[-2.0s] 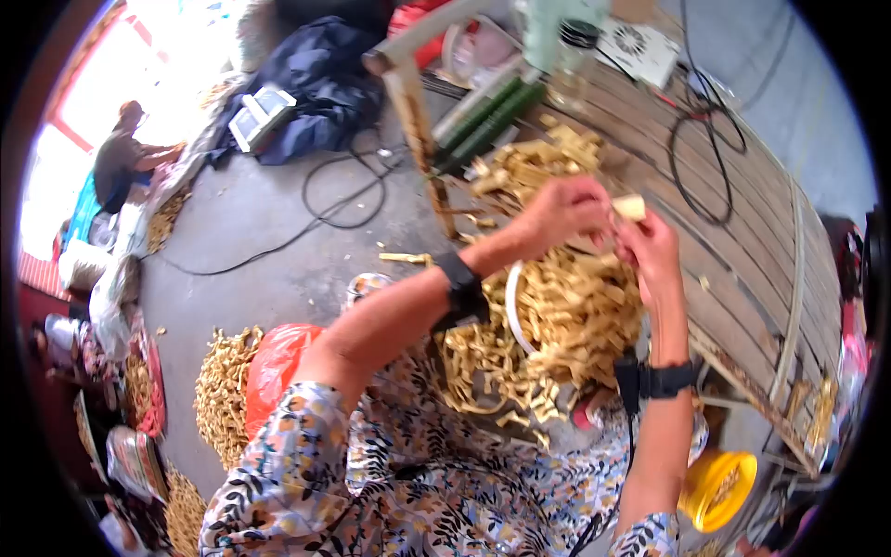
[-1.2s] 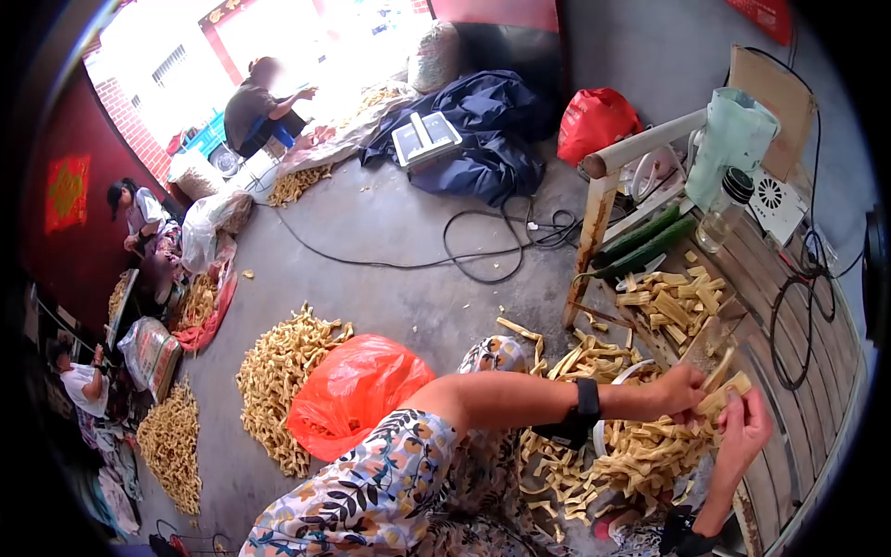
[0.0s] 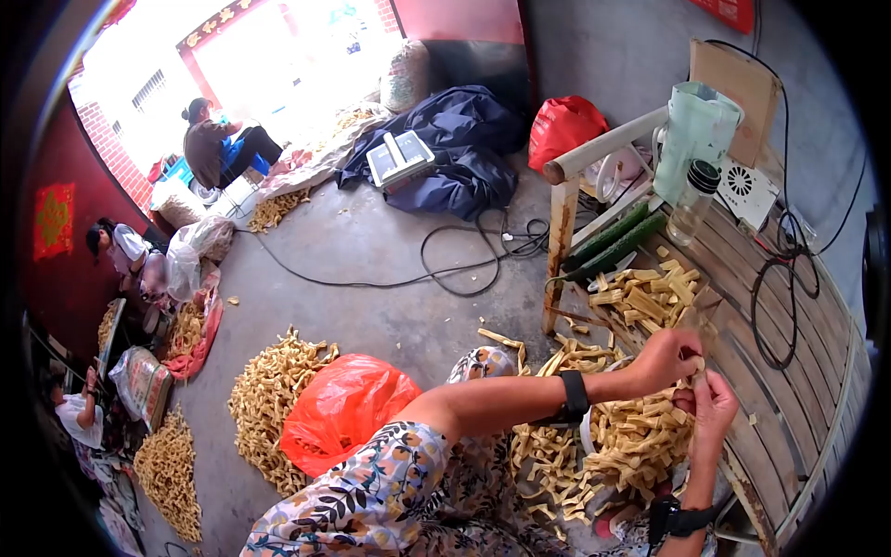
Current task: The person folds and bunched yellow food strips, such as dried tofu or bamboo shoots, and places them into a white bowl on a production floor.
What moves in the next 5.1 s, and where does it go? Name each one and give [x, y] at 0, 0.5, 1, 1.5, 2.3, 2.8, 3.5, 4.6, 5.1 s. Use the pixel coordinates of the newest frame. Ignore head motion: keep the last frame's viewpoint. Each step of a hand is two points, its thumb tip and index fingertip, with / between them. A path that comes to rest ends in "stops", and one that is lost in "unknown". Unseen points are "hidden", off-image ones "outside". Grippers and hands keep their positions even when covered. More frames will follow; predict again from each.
short yellow tofu skin strip: [696, 368] [700, 380] [688, 394] [694, 389] [692, 352] [679, 355] [675, 382] [674, 347] [671, 351]
left hand: [693, 361]/[694, 352] [688, 375]/[697, 357] [663, 399]/[671, 394] [682, 386]/[675, 379] [684, 325]/[671, 344] [676, 341]/[681, 343] [692, 369]/[691, 375] [677, 367]/[680, 366] [674, 370]/[676, 371]
right hand: [700, 374]/[694, 369] [712, 377]/[701, 365] [694, 383]/[678, 391] [707, 389]/[699, 381] [710, 380]/[699, 384] [678, 385]/[668, 388] [702, 366]/[694, 369] [680, 383]/[678, 375] [683, 390]/[680, 383]

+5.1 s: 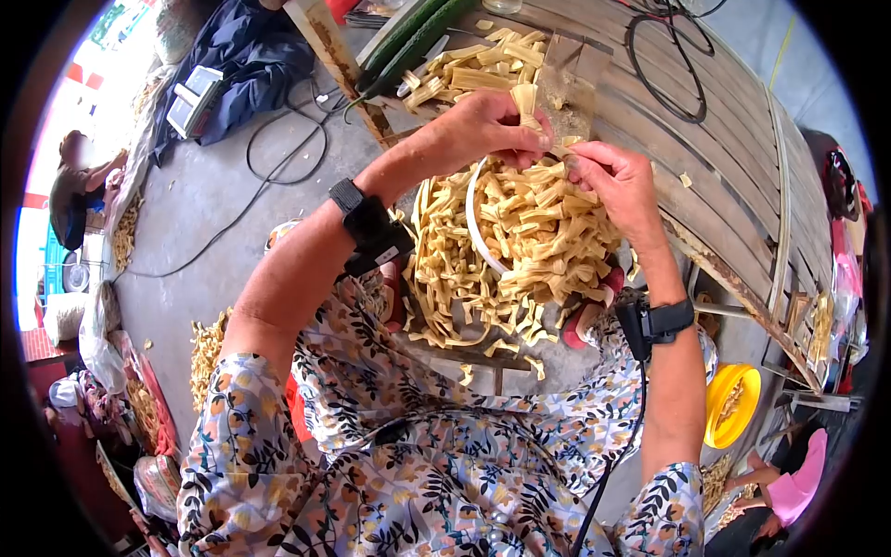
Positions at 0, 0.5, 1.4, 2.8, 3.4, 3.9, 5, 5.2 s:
short yellow tofu skin strip: [530, 116] [541, 75] [549, 61] hidden hidden hidden hidden hidden
long yellow tofu skin strip: hidden hidden hidden hidden hidden [445, 245] [524, 179] [561, 182]
left hand: [544, 136]/[550, 138] [546, 80]/[551, 78] [552, 64]/[553, 58] [451, 225]/[440, 233] [416, 256]/[407, 252] [447, 248]/[445, 250] [488, 205]/[510, 154] [535, 196]/[546, 168]
right hand: [574, 160]/[566, 153] [590, 96]/[584, 89] [585, 78]/[586, 73] [630, 96]/[621, 89] [611, 149]/[601, 140] [589, 140]/[579, 130] [540, 204]/[534, 206] [570, 189]/[572, 183]

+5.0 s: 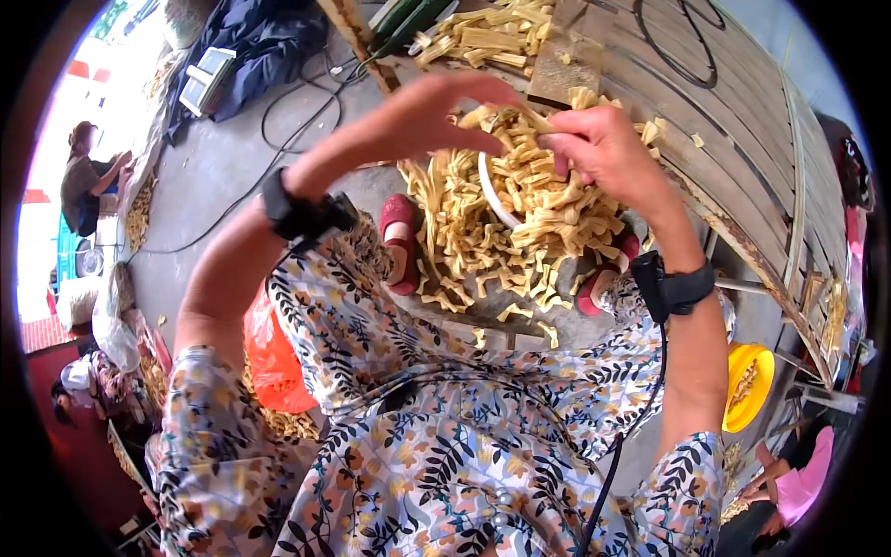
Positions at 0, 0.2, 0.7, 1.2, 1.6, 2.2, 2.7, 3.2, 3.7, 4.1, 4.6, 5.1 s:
long yellow tofu skin strip: [532, 120] [571, 127] [574, 105] [595, 95] [576, 114] [571, 95] [587, 94] [586, 82] [580, 18] [567, 24] [587, 71] [591, 116]
left hand: [495, 146]/[517, 95] [545, 141]/[555, 114] [546, 105]/[547, 99] [573, 99]/[583, 125] [573, 114]/[586, 121] [571, 95]/[559, 113] [570, 98]/[577, 126] [566, 85]/[561, 112] [556, 11]/[549, 20] [554, 22]/[545, 29] [570, 80]/[576, 72] [564, 98]/[569, 96]
right hand: [549, 145]/[544, 148] [580, 133]/[582, 128] [600, 99]/[592, 106] [584, 97]/[561, 97] [564, 123]/[567, 95] [579, 104]/[577, 103] [601, 90]/[596, 83] [607, 72]/[605, 76] [615, 20]/[615, 25] [602, 33]/[602, 43] [643, 60]/[639, 58] [617, 114]/[615, 118]

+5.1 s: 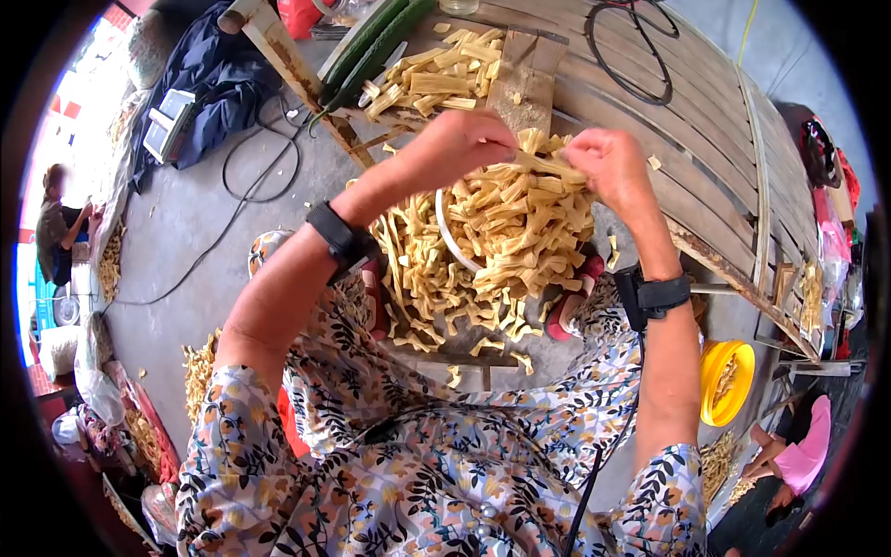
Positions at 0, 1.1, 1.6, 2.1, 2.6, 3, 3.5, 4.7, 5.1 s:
long yellow tofu skin strip: [540, 163] [537, 142] [546, 135] [539, 142] [532, 155] [539, 157] [539, 156] [521, 59] [511, 82]
left hand: [512, 151]/[517, 147] [524, 125]/[530, 136] [534, 130]/[539, 150] [506, 149]/[501, 172] [505, 158]/[499, 183] [513, 167]/[513, 168] [516, 170]/[512, 171] [492, 58]/[490, 67] [482, 78]/[478, 85]
right hand: [566, 155]/[564, 159] [530, 151]/[527, 140] [571, 116]/[569, 110] [579, 122]/[570, 115] [551, 139]/[545, 139] [541, 139]/[554, 151] [557, 125]/[566, 155] [568, 59]/[564, 61] [550, 87]/[552, 96]

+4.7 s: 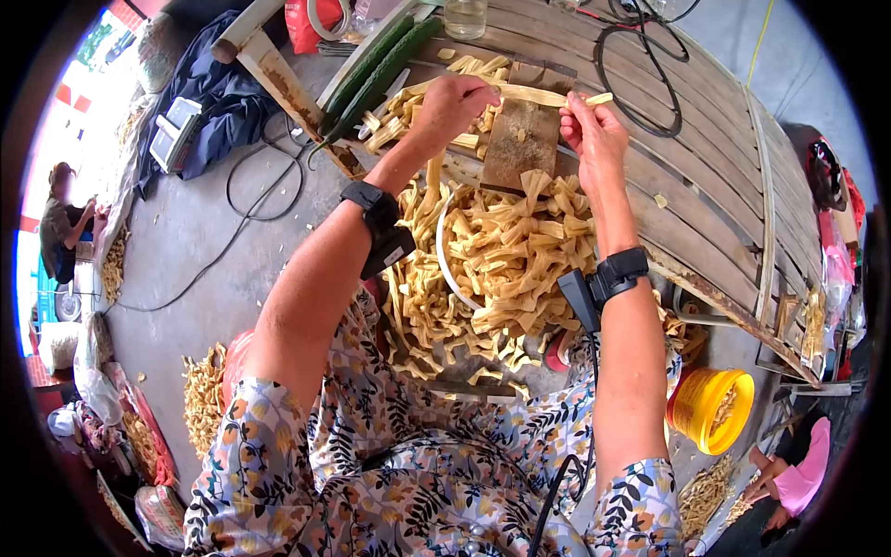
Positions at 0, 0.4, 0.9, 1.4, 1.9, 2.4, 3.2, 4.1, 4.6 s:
long yellow tofu skin strip: [526, 95] [516, 118] [514, 132] [528, 189] [553, 212] [537, 209] [515, 183] [532, 195] [519, 167]
left hand: [496, 94]/[494, 102] [486, 114]/[481, 120] [491, 136]/[495, 145] [508, 200]/[506, 178] [514, 201]/[527, 213] [531, 209]/[546, 228] [502, 181]/[510, 180] [509, 202]/[513, 222] [492, 177]/[495, 190]
right hand: [575, 96]/[570, 96] [556, 124]/[558, 132] [576, 161]/[573, 152] [569, 168]/[570, 168] [526, 256]/[499, 227] [517, 225]/[520, 193] [527, 206]/[522, 191] [556, 177]/[552, 165] [560, 156]/[554, 154]

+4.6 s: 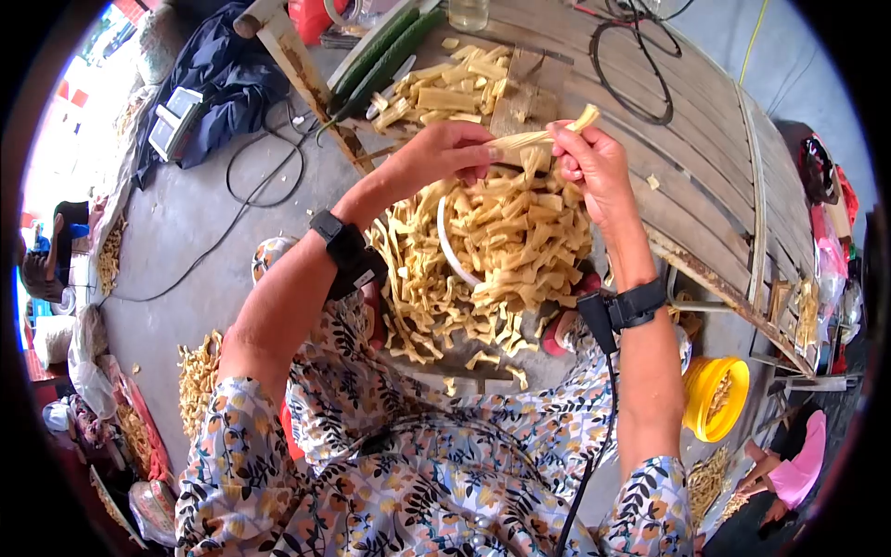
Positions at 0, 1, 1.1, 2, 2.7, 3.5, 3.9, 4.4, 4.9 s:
long yellow tofu skin strip: [521, 141] [505, 106] [516, 124] [544, 151] [530, 162] [536, 156] [525, 150] [525, 78] [509, 82]
left hand: [495, 149]/[497, 162] [492, 119]/[491, 129] [503, 133]/[505, 141] [516, 139]/[530, 162] [530, 149]/[522, 156] [508, 158]/[508, 182] [502, 146]/[498, 169] [503, 79]/[500, 88] [503, 80]/[501, 87]
right hand: [559, 130]/[553, 129] [573, 150]/[569, 153] [591, 146]/[583, 138] [537, 171]/[506, 157] [527, 165]/[531, 161] [564, 141]/[561, 132] [552, 139]/[549, 142] [565, 77]/[563, 84] [555, 92]/[556, 98]

